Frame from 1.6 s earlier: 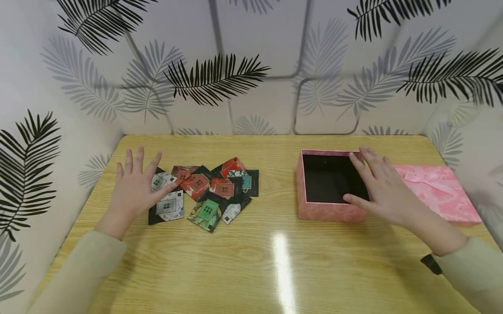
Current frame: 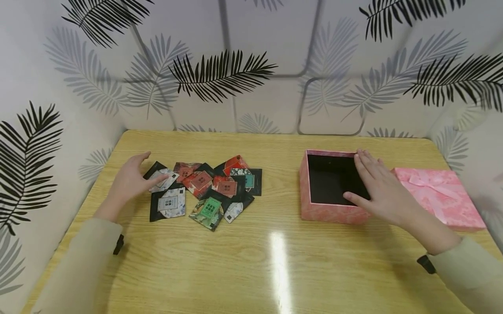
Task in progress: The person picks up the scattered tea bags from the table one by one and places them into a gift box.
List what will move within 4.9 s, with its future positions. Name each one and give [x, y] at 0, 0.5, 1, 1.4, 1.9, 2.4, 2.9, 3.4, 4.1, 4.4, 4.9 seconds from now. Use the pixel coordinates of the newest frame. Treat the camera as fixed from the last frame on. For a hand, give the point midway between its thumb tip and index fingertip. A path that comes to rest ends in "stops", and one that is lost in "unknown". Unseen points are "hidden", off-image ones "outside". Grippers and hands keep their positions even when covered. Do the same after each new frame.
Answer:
white and black tea bag: [161, 176] [161, 176] [160, 176] [160, 177] [159, 179] [159, 178] [161, 172] [165, 159] [207, 150] [227, 149] [252, 152]
left hand: [168, 163] [167, 165] [168, 164] [169, 165] [161, 163] [160, 165] [159, 158] [160, 145] [200, 133] [221, 130] [246, 133]

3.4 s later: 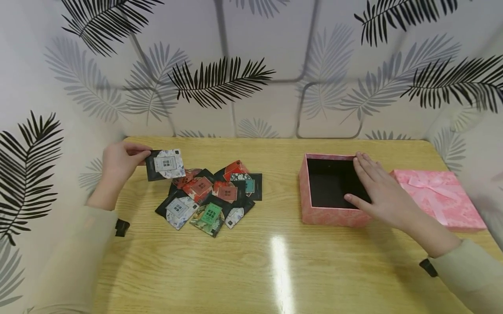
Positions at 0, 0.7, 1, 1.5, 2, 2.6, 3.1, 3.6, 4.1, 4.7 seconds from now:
white and black tea bag: [165, 165] [206, 155] [226, 154] [250, 157] [275, 161] [308, 164] [328, 171] [335, 185] [332, 192] [331, 196]
left hand: [160, 151] [200, 138] [220, 135] [245, 137] [269, 140] [298, 144] [316, 151] [330, 162] [332, 172] [331, 176]

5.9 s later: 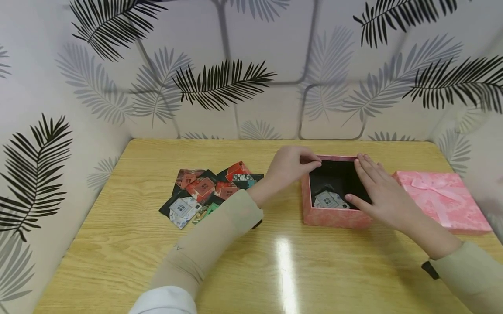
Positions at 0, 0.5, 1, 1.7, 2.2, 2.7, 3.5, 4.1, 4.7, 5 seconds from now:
left hand: [316, 163] [289, 154] [261, 151] [226, 154] [208, 161] [205, 167] [210, 175] stops

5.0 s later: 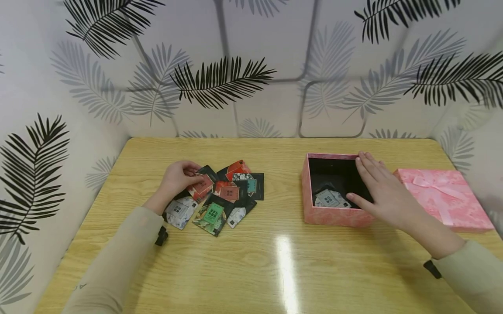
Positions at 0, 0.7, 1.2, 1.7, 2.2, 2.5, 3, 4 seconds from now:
bright red and black tea bag: [202, 185] [196, 178] [198, 170] [223, 159] [252, 155] [271, 154] [305, 155] [328, 182]
left hand: [208, 172] [198, 165] [199, 158] [219, 148] [245, 143] [262, 143] [292, 144] [328, 168]

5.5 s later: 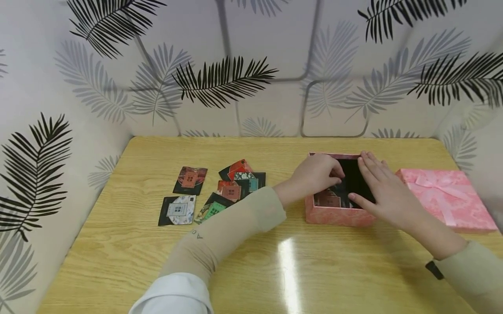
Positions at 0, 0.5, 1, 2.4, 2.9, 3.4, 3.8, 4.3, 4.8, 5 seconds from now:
left hand: [336, 177] [330, 171] [311, 160] [213, 149] [194, 155] [190, 162] [190, 166] [196, 169] stops

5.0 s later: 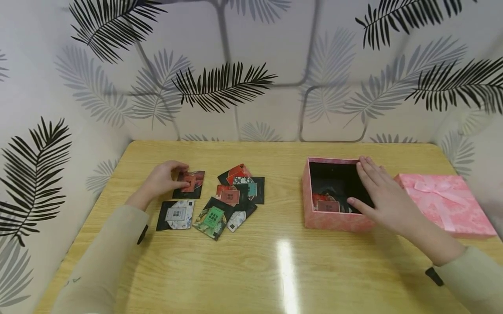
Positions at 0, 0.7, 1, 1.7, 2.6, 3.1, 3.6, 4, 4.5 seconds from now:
dark red and black tea bag: [189, 184] [189, 183] [187, 181] [185, 180] [211, 168] [238, 163] [269, 159] [294, 160] [329, 171]
left hand: [195, 174] [195, 176] [193, 173] [186, 169] [206, 157] [231, 151] [260, 146] [283, 147] [316, 155]

